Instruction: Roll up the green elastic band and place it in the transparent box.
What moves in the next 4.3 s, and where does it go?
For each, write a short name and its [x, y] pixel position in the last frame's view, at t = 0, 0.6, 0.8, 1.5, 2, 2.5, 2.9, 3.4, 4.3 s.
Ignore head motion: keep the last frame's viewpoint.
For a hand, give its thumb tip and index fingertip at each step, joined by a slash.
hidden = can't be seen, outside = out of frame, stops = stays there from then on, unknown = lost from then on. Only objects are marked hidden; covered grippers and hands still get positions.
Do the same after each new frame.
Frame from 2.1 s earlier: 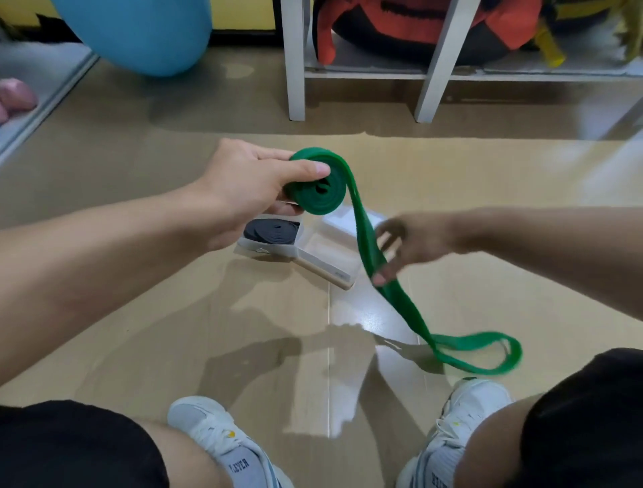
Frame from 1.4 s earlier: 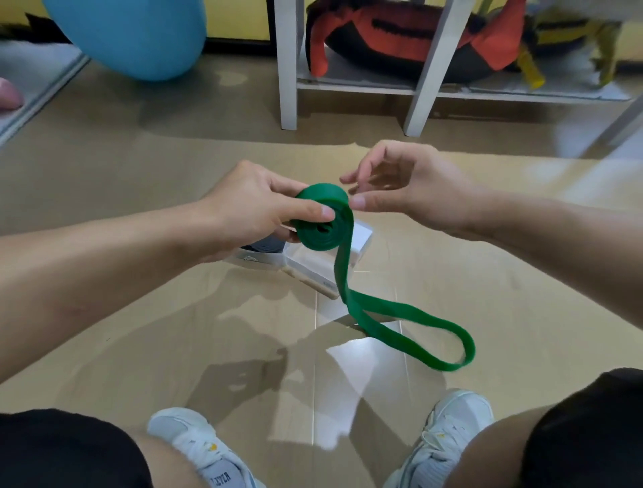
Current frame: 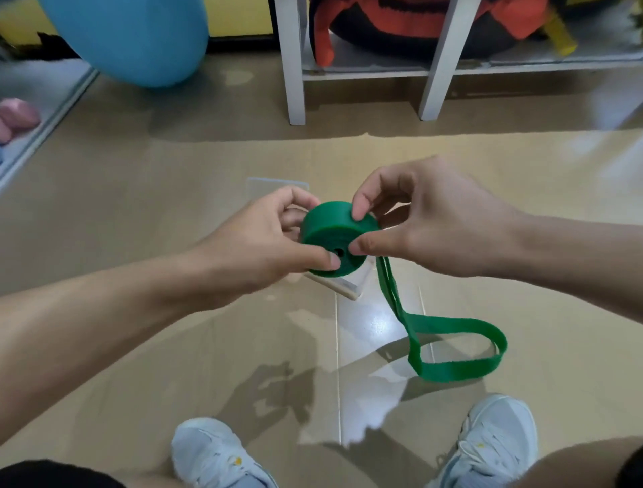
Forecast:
green elastic band: [338, 238] [330, 245] [330, 250] [331, 255] [327, 254] [316, 271] [300, 266] [304, 252] [335, 278]
left hand: [345, 268]/[330, 216] [321, 278]/[319, 240] [328, 284]/[318, 242] [313, 284]/[305, 247] [317, 280]/[301, 249] [345, 283]/[336, 245] [316, 288]/[313, 264] [319, 265]/[327, 235] [346, 300]/[344, 273]
right hand: [350, 249]/[357, 224] [348, 261]/[362, 218] [347, 268]/[371, 221] [345, 276]/[351, 232] [350, 267]/[350, 225] [342, 273]/[344, 251] [350, 271]/[363, 242] [342, 270]/[353, 242] [341, 287]/[332, 263]

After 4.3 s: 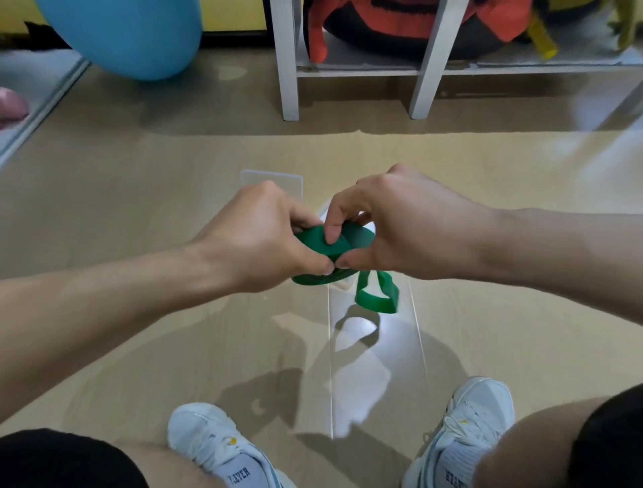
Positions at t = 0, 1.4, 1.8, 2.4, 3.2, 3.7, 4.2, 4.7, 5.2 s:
green elastic band: [330, 254] [321, 236] [316, 251] [325, 219] [314, 250] [309, 246] [315, 250] [323, 253] [331, 280]
left hand: [339, 272]/[338, 249] [311, 257]/[316, 223] [326, 266]/[331, 238] [320, 243]/[318, 209] [313, 262]/[308, 234] [307, 270]/[299, 229] [295, 269]/[287, 231] [320, 237]/[314, 225] [352, 297]/[343, 255]
right hand: [335, 261]/[327, 239] [343, 253]/[362, 211] [330, 266]/[349, 216] [361, 237]/[373, 203] [342, 265]/[357, 225] [349, 256]/[356, 227] [344, 263]/[356, 230] [352, 257]/[355, 226] [331, 284]/[341, 260]

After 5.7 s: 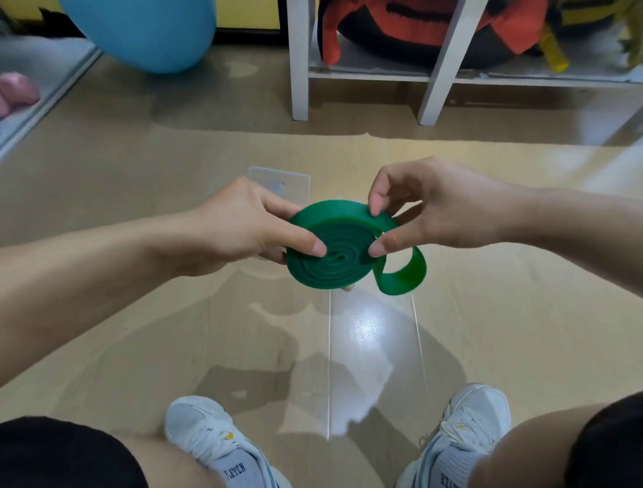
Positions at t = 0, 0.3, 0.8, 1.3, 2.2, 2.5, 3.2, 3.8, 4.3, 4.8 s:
green elastic band: [338, 244] [340, 262] [340, 270] [339, 263] [314, 260] [316, 250] [314, 239] [316, 226] [356, 229] [362, 265]
left hand: [317, 257]/[328, 237] [341, 284]/[333, 247] [332, 271]/[339, 253] [339, 271]/[330, 242] [319, 263]/[316, 240] [316, 230]/[323, 227] [326, 215]/[314, 225] [327, 206]/[321, 222] [315, 260]/[326, 245] [352, 312]/[369, 297]
right hand: [371, 255]/[375, 219] [359, 260]/[359, 232] [350, 265]/[343, 234] [359, 265]/[364, 225] [371, 249]/[347, 217] [359, 229]/[336, 203] [307, 301]/[317, 184] [317, 266]/[316, 192] [362, 253]/[350, 207] [366, 287]/[352, 244]

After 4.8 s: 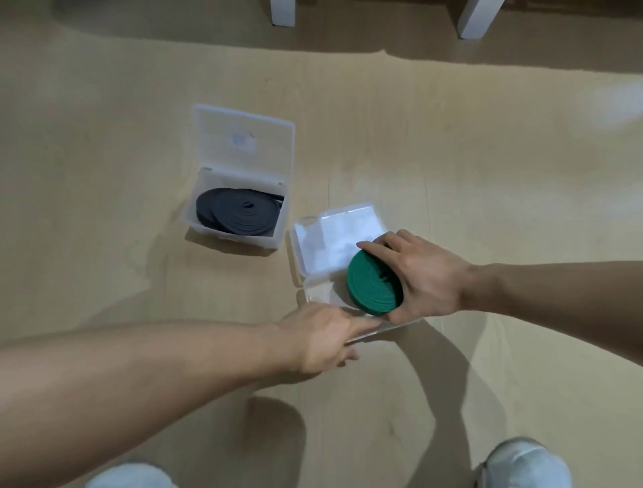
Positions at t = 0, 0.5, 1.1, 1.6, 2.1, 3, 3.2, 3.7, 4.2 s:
green elastic band: [375, 281] [360, 288] [352, 301] [351, 305] [354, 307] [358, 307] [357, 307] [365, 308] [365, 308]
transparent box with white patterned lid: [347, 272] [339, 291] [357, 269] [359, 271] [359, 271] [359, 271] [359, 271] [365, 262] [385, 291]
left hand: [358, 350]/[383, 325] [356, 345]/[316, 253] [347, 340]/[338, 251] [346, 342]/[339, 254] [346, 342]/[340, 274] [345, 343]/[345, 283] [344, 341]/[344, 282] [327, 320]/[343, 251] [366, 330]/[379, 254]
right hand: [381, 319]/[360, 241] [361, 314]/[361, 237] [352, 335]/[350, 255] [352, 346]/[344, 263] [355, 330]/[348, 279] [365, 321]/[345, 277] [364, 318]/[350, 274] [409, 241]/[401, 234] [408, 301]/[410, 271]

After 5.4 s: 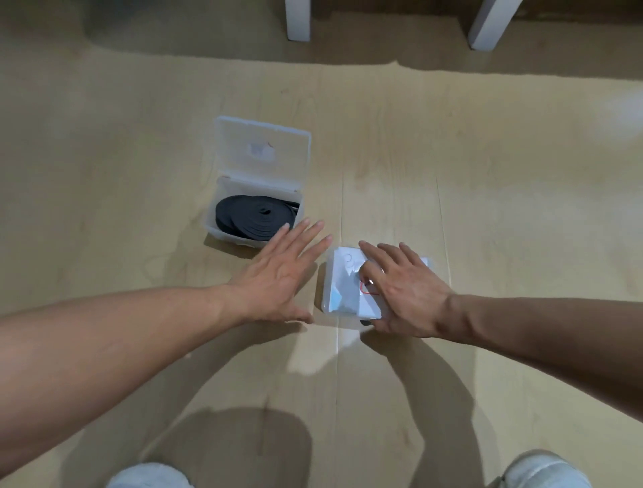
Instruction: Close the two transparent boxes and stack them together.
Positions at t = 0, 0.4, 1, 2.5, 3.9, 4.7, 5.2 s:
transparent box with white patterned lid: [370, 285] [414, 229] [427, 224] stops
transparent box with black band: [258, 191] [260, 196] [317, 255] [322, 258] [323, 260] stops
left hand: [318, 313]/[327, 230] [246, 249]/[234, 199] [302, 301]/[276, 277] [320, 284]/[312, 221] [323, 287]/[313, 222] [322, 282]/[305, 227] [319, 282]/[305, 226]
right hand: [372, 327]/[373, 281] [390, 247]/[408, 209] [325, 235]/[330, 209] [345, 293]/[342, 261] [330, 303]/[338, 263] [331, 291]/[344, 278] [326, 288]/[338, 282]

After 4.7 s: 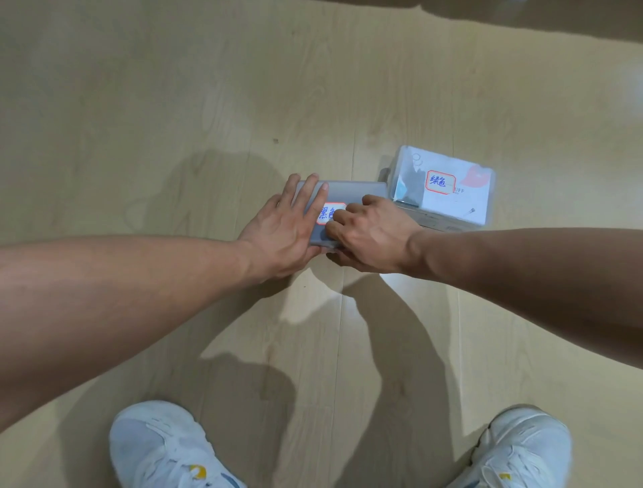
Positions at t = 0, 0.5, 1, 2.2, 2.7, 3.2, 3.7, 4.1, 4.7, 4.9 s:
transparent box with black band: [337, 214] [340, 217] [339, 198] [338, 188] [337, 187] [332, 186] [339, 183] [339, 182] [332, 192] [330, 199]
left hand: [334, 237]/[317, 181] [330, 238]/[318, 180] [332, 205]/[329, 160] [328, 188]/[339, 161] [331, 181]/[334, 160] [333, 177]/[329, 159] [330, 217]/[324, 163] [327, 211]/[319, 168] [317, 222]/[324, 171] [316, 232]/[319, 172]
right hand: [340, 249]/[355, 236] [336, 244]/[348, 239] [364, 211]/[376, 177] [356, 188]/[373, 178] [356, 176]/[342, 157] [349, 220]/[355, 162] [349, 218]/[355, 163] [348, 215]/[356, 160] [348, 223]/[354, 178] [354, 232]/[357, 191]

